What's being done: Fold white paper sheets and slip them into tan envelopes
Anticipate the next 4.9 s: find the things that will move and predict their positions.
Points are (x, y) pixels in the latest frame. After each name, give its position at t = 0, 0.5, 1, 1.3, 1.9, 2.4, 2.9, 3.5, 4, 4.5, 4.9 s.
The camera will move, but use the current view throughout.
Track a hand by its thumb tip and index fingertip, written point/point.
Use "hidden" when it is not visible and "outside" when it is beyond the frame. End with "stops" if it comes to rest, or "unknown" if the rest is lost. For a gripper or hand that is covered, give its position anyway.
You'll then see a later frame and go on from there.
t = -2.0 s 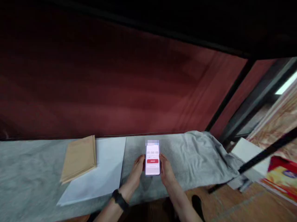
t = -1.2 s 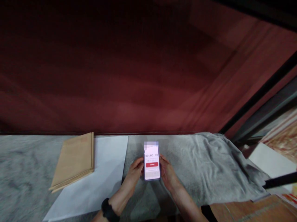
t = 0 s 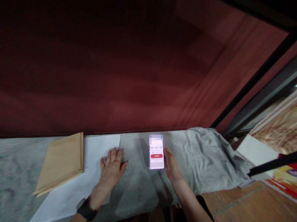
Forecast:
smartphone: (156, 153) (159, 149) (159, 149) (159, 148) (159, 148) (159, 149) (159, 149) (162, 149) stops
right hand: (161, 150)/(160, 150) (163, 147)/(162, 147) (163, 147)/(162, 146) (163, 147)/(162, 146) (163, 147)/(162, 146) (162, 147)/(161, 146) (163, 147)/(162, 146) (167, 146)/(165, 147) (164, 148)/(165, 147) (166, 149)/(166, 148) (168, 148)/(166, 149)

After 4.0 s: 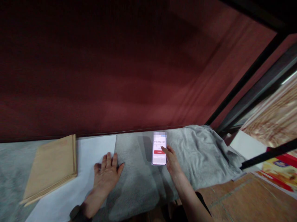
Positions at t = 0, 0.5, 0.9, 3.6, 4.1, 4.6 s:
smartphone: (160, 149) (159, 150) (160, 150) (186, 152) stops
left hand: (120, 165)/(115, 155) (120, 166)/(115, 155) (118, 163)/(114, 154) (114, 155)/(111, 151) stops
right hand: (161, 147)/(162, 146) (163, 148)/(163, 147) (165, 146)/(163, 147) (188, 148)/(187, 151) (189, 152)/(189, 153) (189, 153)/(188, 152)

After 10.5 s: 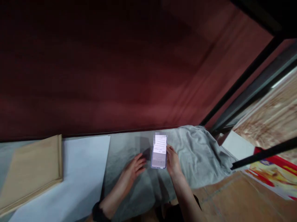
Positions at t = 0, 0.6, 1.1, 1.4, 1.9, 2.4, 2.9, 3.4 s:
smartphone: (159, 152) (141, 155) (140, 154) (139, 154) (138, 152) (139, 153) (139, 152) (127, 163)
left hand: (138, 157)/(143, 155) (135, 155)/(141, 153) (134, 156)/(139, 154) (133, 155)/(138, 154) (132, 155)/(136, 153) (134, 155)/(137, 154) (134, 154)/(137, 153) (119, 163)/(130, 159)
right hand: (165, 147)/(165, 147) (149, 149)/(149, 149) (146, 149)/(147, 148) (147, 149)/(147, 148) (144, 151)/(145, 146) (146, 151)/(144, 149) (145, 151)/(143, 148) (139, 160)/(135, 155)

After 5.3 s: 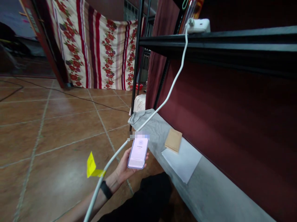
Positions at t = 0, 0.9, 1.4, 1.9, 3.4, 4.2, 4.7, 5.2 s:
smartphone: (139, 152) (122, 149) (142, 157) (163, 172) outside outside stops
white paper sheet: (184, 160) (184, 160) (184, 160) (184, 160) (184, 160) (183, 154) (186, 158) (199, 171)
left hand: (135, 150)/(145, 148) (115, 146)/(127, 142) (137, 152)/(148, 152) (160, 166)/(166, 168) (204, 170)/(202, 161) (190, 160)/(188, 154) unknown

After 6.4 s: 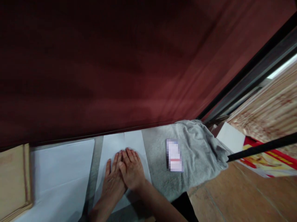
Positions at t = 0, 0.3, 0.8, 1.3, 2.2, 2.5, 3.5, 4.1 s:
left hand: (126, 171)/(128, 156) (121, 169)/(116, 155) (131, 177)/(134, 161) (133, 179)/(131, 163) (126, 164)/(125, 152) (132, 153)/(132, 144) (120, 213)/(128, 183) (106, 194)/(115, 186)
right hand: (120, 164)/(122, 151) (128, 163)/(133, 149) (127, 164)/(128, 152) (130, 167)/(129, 154) (130, 166)/(130, 153) (126, 168)/(127, 155) (148, 161)/(143, 151) (151, 165)/(142, 157)

